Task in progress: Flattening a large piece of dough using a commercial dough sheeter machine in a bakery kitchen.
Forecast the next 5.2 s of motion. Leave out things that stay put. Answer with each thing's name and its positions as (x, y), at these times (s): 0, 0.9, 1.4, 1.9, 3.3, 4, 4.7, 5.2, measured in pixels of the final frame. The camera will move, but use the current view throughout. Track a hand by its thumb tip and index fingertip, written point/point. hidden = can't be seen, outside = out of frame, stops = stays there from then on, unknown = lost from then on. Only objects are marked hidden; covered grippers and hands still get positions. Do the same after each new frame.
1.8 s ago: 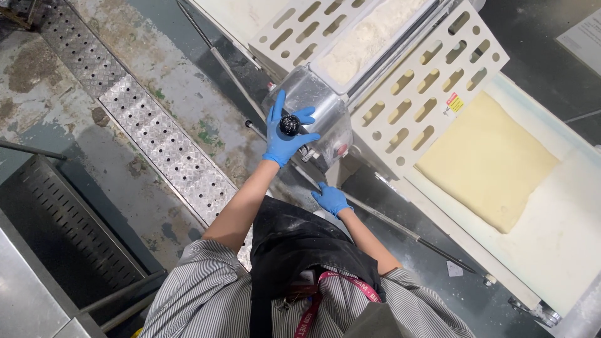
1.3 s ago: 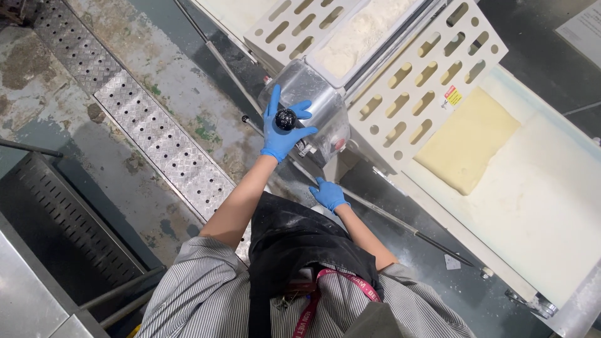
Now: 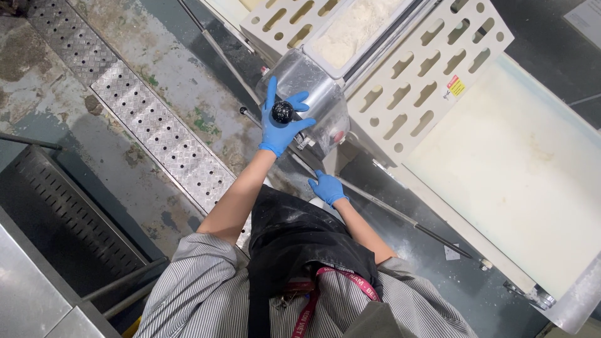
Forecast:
thickness lever with black ball knob: (282, 113) (292, 124) (291, 123) (292, 122) (292, 122) (298, 128) stops
left hand: (312, 121)/(273, 77) (314, 125)/(313, 114) (316, 125)/(284, 80) (316, 123)/(314, 111) (317, 127)/(292, 83) (319, 127)/(294, 88) (319, 130)/(319, 122) (321, 131)/(319, 123)
right hand: (309, 180)/(316, 171) (309, 193)/(318, 164) (307, 192)/(318, 164) (308, 191)/(318, 165) (308, 189)/(316, 166) (311, 183)/(320, 180) stops

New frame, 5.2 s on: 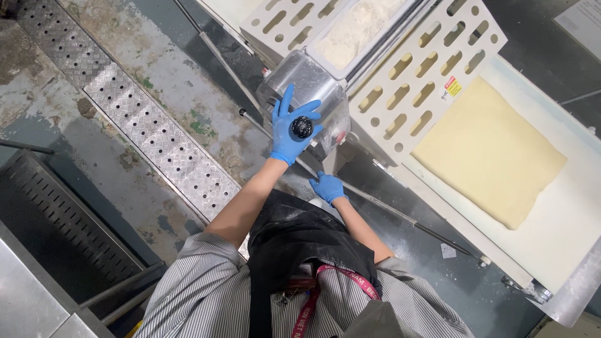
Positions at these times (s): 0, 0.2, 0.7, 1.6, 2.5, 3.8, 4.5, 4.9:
metal control bar with black ends: (282, 147) (281, 147) (282, 147) (280, 147) (281, 146) (273, 139) stops
right hand: (309, 180)/(318, 175) (309, 180)/(318, 175) (309, 180)/(318, 174) (309, 180)/(317, 174) (308, 180)/(317, 174) (304, 190)/(315, 162) stops

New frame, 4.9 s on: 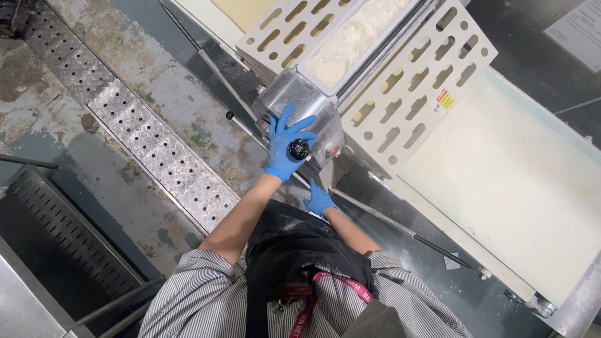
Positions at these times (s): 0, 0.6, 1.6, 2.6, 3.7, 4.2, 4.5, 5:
right hand: (303, 201)/(313, 176) (304, 201)/(313, 176) (304, 201)/(313, 177) (305, 194)/(315, 191) stops

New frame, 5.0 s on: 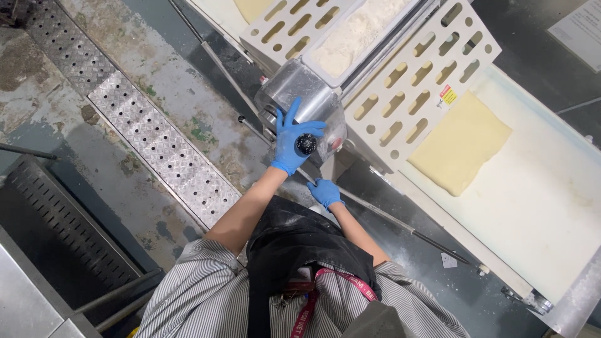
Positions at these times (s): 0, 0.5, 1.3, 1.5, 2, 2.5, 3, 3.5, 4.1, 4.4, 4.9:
thickness lever with black ball knob: (305, 144) (306, 143) (305, 144) (306, 145) (305, 145) (314, 152) (309, 145) stops
left hand: (317, 139)/(320, 138) (316, 139)/(320, 138) (317, 135)/(320, 128) (316, 136)/(319, 129) (313, 138)/(318, 127) (318, 143)/(323, 132) (322, 148)/(333, 129) (421, 198)/(412, 178) (498, 247)/(500, 226) (512, 234)/(506, 211) (489, 199)/(474, 180)
right hand: (307, 183)/(315, 185) (307, 183)/(315, 185) (307, 184)/(314, 184) (307, 185)/(315, 185) (312, 189)/(315, 183) (326, 181)/(326, 172) (437, 180)/(456, 164) (479, 204)/(503, 187) (515, 218)/(538, 199) (539, 205)/(557, 183) (566, 186)/(584, 168)

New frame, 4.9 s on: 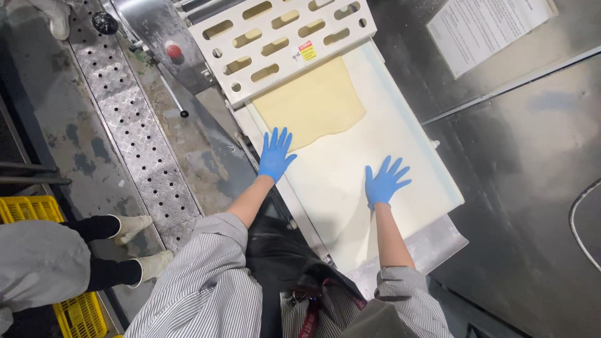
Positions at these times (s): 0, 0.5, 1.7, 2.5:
pale yellow dough sheet: (305, 101) (323, 126) (329, 124) (335, 157)
metal control bar with black ends: (155, 64) (155, 64) (164, 76) (156, 69)
left hand: (296, 157)/(287, 133) (325, 196)/(332, 189) (191, 108)/(179, 114) (174, 98)/(181, 104)
right hand: (368, 168)/(391, 157) (377, 161)/(394, 161) (304, 120)/(331, 110) (359, 209)/(388, 208)

